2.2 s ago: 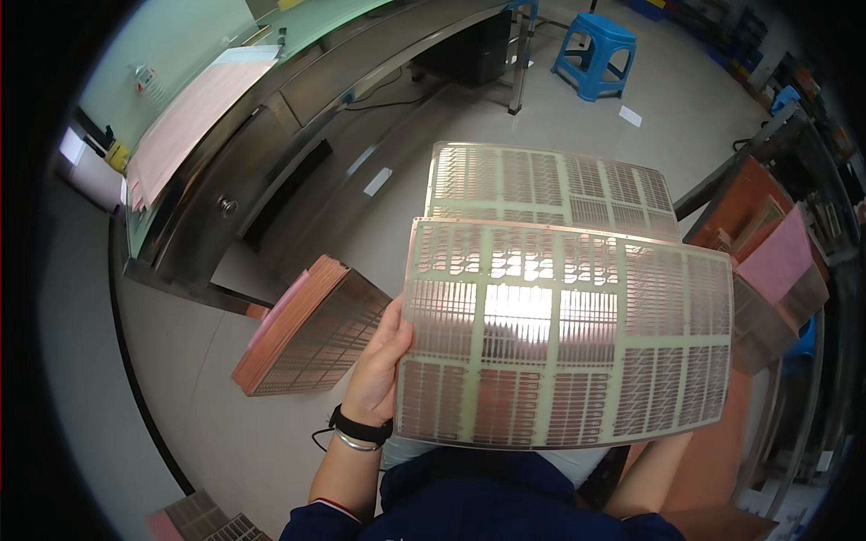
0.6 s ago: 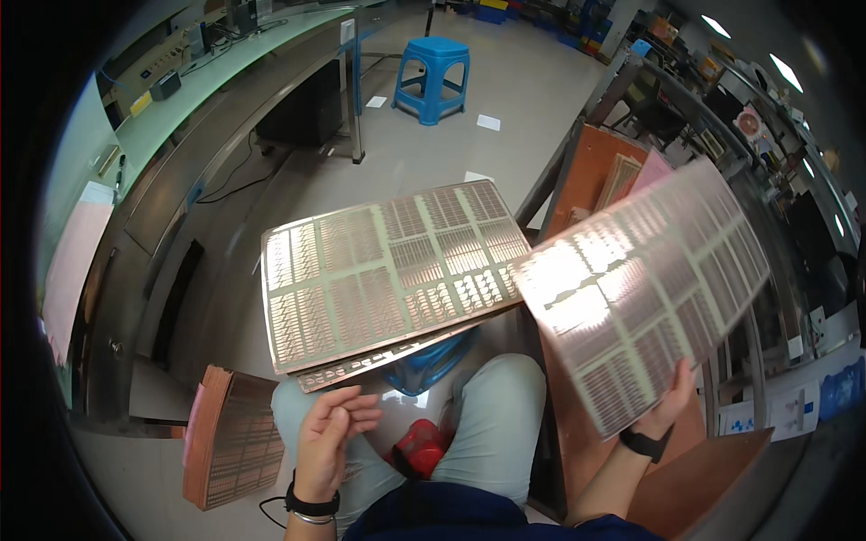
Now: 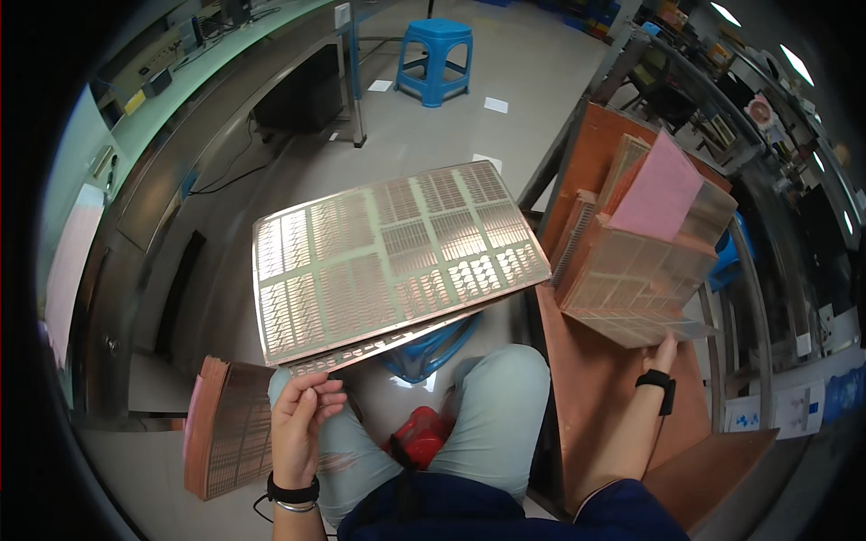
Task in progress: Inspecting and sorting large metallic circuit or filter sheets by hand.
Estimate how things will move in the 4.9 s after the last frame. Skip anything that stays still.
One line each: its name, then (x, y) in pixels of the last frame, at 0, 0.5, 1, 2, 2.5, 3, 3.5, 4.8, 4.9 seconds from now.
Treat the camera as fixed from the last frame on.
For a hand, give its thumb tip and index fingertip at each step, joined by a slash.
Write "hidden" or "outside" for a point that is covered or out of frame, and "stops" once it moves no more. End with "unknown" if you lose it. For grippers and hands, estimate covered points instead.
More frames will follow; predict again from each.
copper and green circuit sheet: (639, 322) (645, 288) stops
copper and green circuit sheet: (396, 257) (382, 259) (374, 256) (352, 278) (355, 295) (383, 322) (426, 278) (396, 348) (389, 341)
left hand: (310, 389)/(322, 374) (255, 354)/(260, 341) (263, 336)/(270, 324) (255, 360)/(257, 323) (292, 372)/(295, 335) (276, 373)/(316, 342) (317, 389)/(330, 361) (232, 394)/(246, 386) (222, 395)/(236, 387)
right hand: (665, 326)/(668, 323) (539, 282)/(542, 262) (548, 279)/(549, 258) (546, 332)/(523, 314) (564, 339)/(511, 331) (513, 333)/(489, 310) (535, 336)/(518, 307) (608, 339)/(580, 327) (605, 342)/(583, 323)

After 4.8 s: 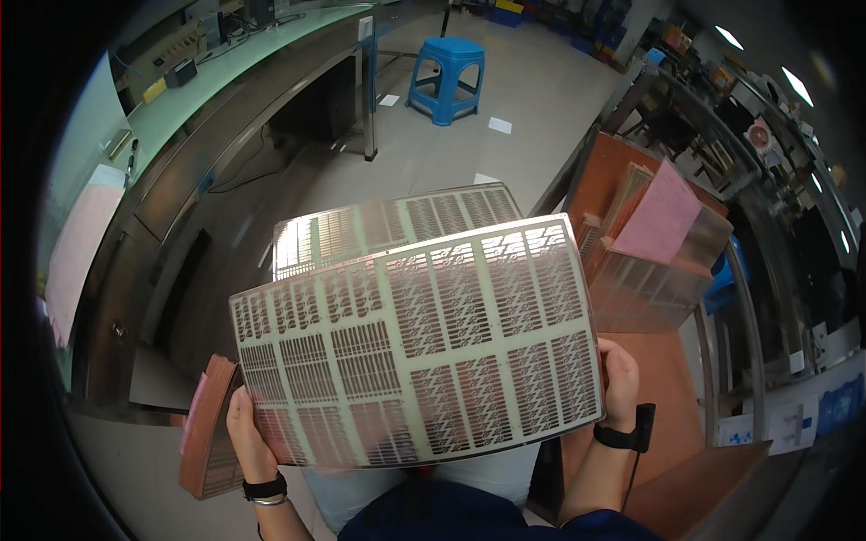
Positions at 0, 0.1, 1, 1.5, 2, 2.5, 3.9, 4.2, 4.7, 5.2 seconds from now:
copper and green circuit sheet: (417, 352) (411, 344) (417, 352) (435, 413) (387, 381) (359, 258) (443, 280) (452, 291) (413, 325) (408, 355)
left hand: (242, 391)/(257, 384) (233, 391)/(248, 384) (236, 385)/(248, 391) (219, 398)/(213, 375) (212, 387)/(227, 345) (364, 404)/(354, 361) (260, 397)/(302, 358) (337, 394)/(339, 359) (264, 386)/(276, 378) (240, 391)/(259, 385)
right hand: (612, 349)/(586, 338) (609, 352)/(589, 335) (588, 358)/(576, 346) (634, 328)/(620, 310) (587, 350)/(558, 342) (518, 369)/(499, 338) (538, 356)/(527, 320) (525, 371)/(517, 340) (643, 349)/(628, 319) (609, 353)/(585, 336)

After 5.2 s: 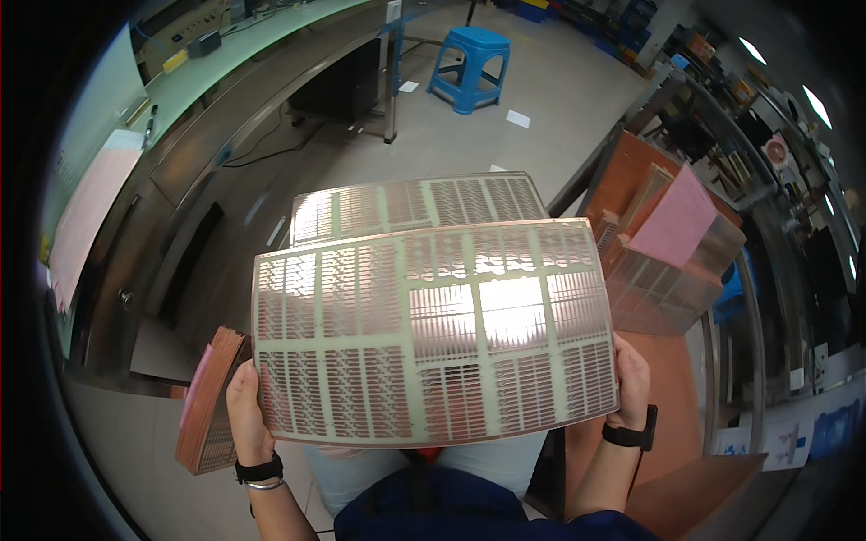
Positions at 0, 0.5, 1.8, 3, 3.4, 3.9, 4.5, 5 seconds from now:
copper and green circuit sheet: (433, 334) (439, 333) (470, 366) (659, 366) (650, 299) stops
copper and green circuit sheet: (417, 207) (417, 207) (417, 207) (417, 207) (417, 207) (441, 249) (398, 279) (400, 280)
left hand: (249, 365)/(269, 360) (244, 364)/(263, 366) (291, 372)/(292, 334) (356, 371)/(369, 359) (320, 362)/(330, 349) (278, 324)/(280, 311) (258, 353)/(264, 332) (245, 334)/(260, 305)
right hand: (624, 348)/(601, 331) (615, 364)/(598, 350) (652, 335)/(628, 307) (679, 388)/(688, 380) (687, 341)/(677, 336) (564, 290)/(570, 274) (583, 314)/(575, 302) (576, 340)/(559, 320)

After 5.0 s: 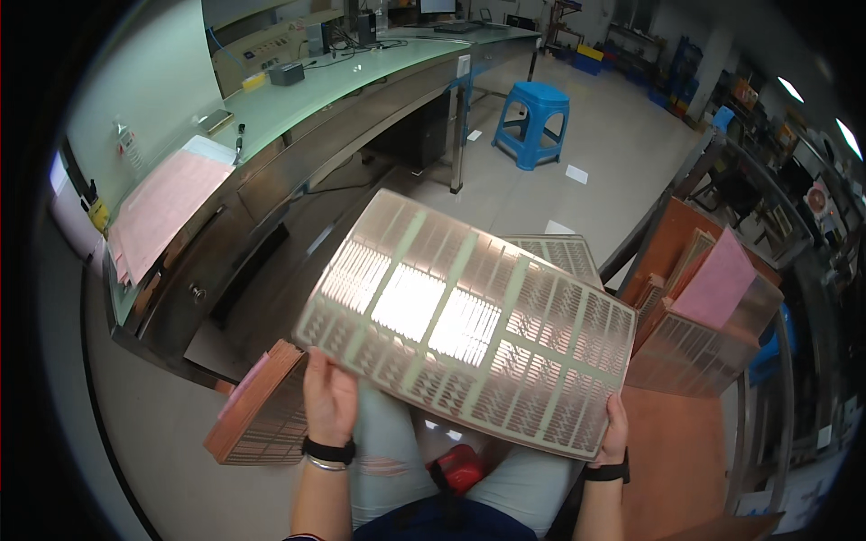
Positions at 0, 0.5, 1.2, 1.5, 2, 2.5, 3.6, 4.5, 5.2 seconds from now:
copper and green circuit sheet: (467, 325) (456, 318) (543, 288) (536, 333) (488, 383) (485, 383) (473, 366) (454, 325) (511, 341)
left hand: (314, 350)/(331, 328) (389, 379)/(404, 359) (378, 395)/(416, 372) (384, 384)/(397, 366) (331, 378)/(348, 381) (322, 382)/(332, 380) (283, 382)/(289, 380) (339, 372)/(394, 347) (414, 414)/(426, 383)
right hand: (612, 394)/(600, 375) (641, 389)/(604, 362) (590, 379)/(581, 351) (675, 379)/(664, 354) (652, 386)/(634, 375) (640, 391)/(628, 381) (643, 398)/(645, 380) (603, 392)/(583, 377) (593, 393)/(574, 376)

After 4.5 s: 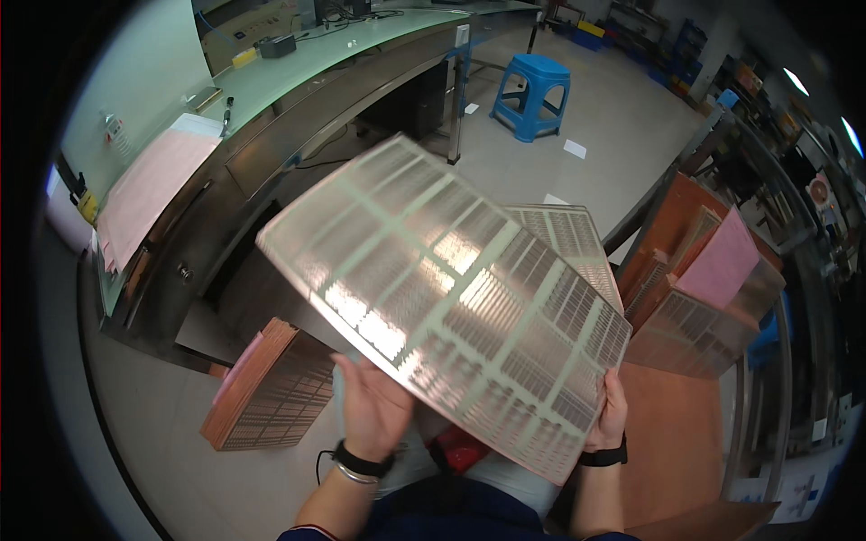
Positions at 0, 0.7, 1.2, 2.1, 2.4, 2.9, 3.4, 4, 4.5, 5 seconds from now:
copper and green circuit sheet: (453, 298) (513, 314) (539, 295) (452, 290) (457, 329) (453, 337) (464, 342) (472, 355) (499, 412) (511, 386)
left hand: (333, 351)/(391, 322) (413, 394)/(425, 359) (442, 400)/(447, 369) (343, 372)/(344, 346) (329, 371)/(340, 355) (318, 366)/(334, 363) (313, 368)/(324, 371) (299, 360)/(314, 366) (297, 378)/(287, 354) (333, 383)/(345, 363)
right hand: (609, 369)/(587, 353) (598, 369)/(578, 351) (595, 367)/(580, 344) (645, 371)/(612, 345) (649, 370)/(631, 360) (619, 355)/(613, 342) (637, 358)/(622, 346) (638, 386)/(624, 381) (707, 373)/(697, 350) (683, 393)/(665, 369)

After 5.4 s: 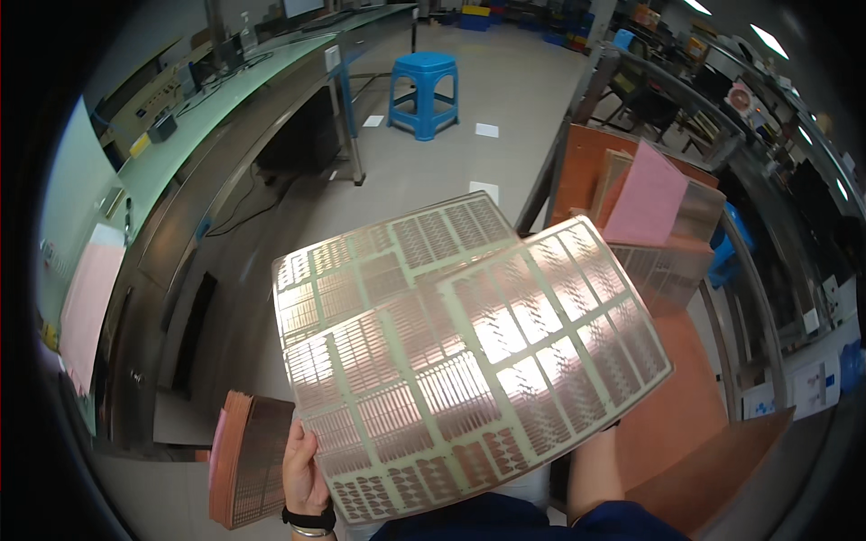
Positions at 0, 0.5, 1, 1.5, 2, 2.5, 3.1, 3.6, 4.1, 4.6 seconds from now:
copper and green circuit sheet: (467, 379) (537, 273) (659, 337) (633, 286) stops
copper and green circuit sheet: (386, 264) (386, 264) (386, 264) (386, 264) (375, 293) (338, 362) (241, 352) (276, 391) (307, 395) (296, 344)
left hand: (311, 430)/(319, 405) (386, 425)/(377, 384) (349, 414)/(359, 401) (329, 405)/(337, 392) (289, 369)/(296, 362) (259, 413)/(265, 399) (347, 387)/(346, 360) (310, 399)/(325, 382) (324, 408)/(345, 387) (343, 417)/(355, 388)
right hand: (633, 339)/(598, 318) (580, 377)/(577, 334) (676, 362)/(683, 351) (635, 292)/(625, 277) (555, 300)/(555, 286) (556, 335)/(535, 338) (486, 390)/(467, 377) (529, 367)/(510, 369) (523, 346)/(500, 320) (514, 369)/(506, 324)

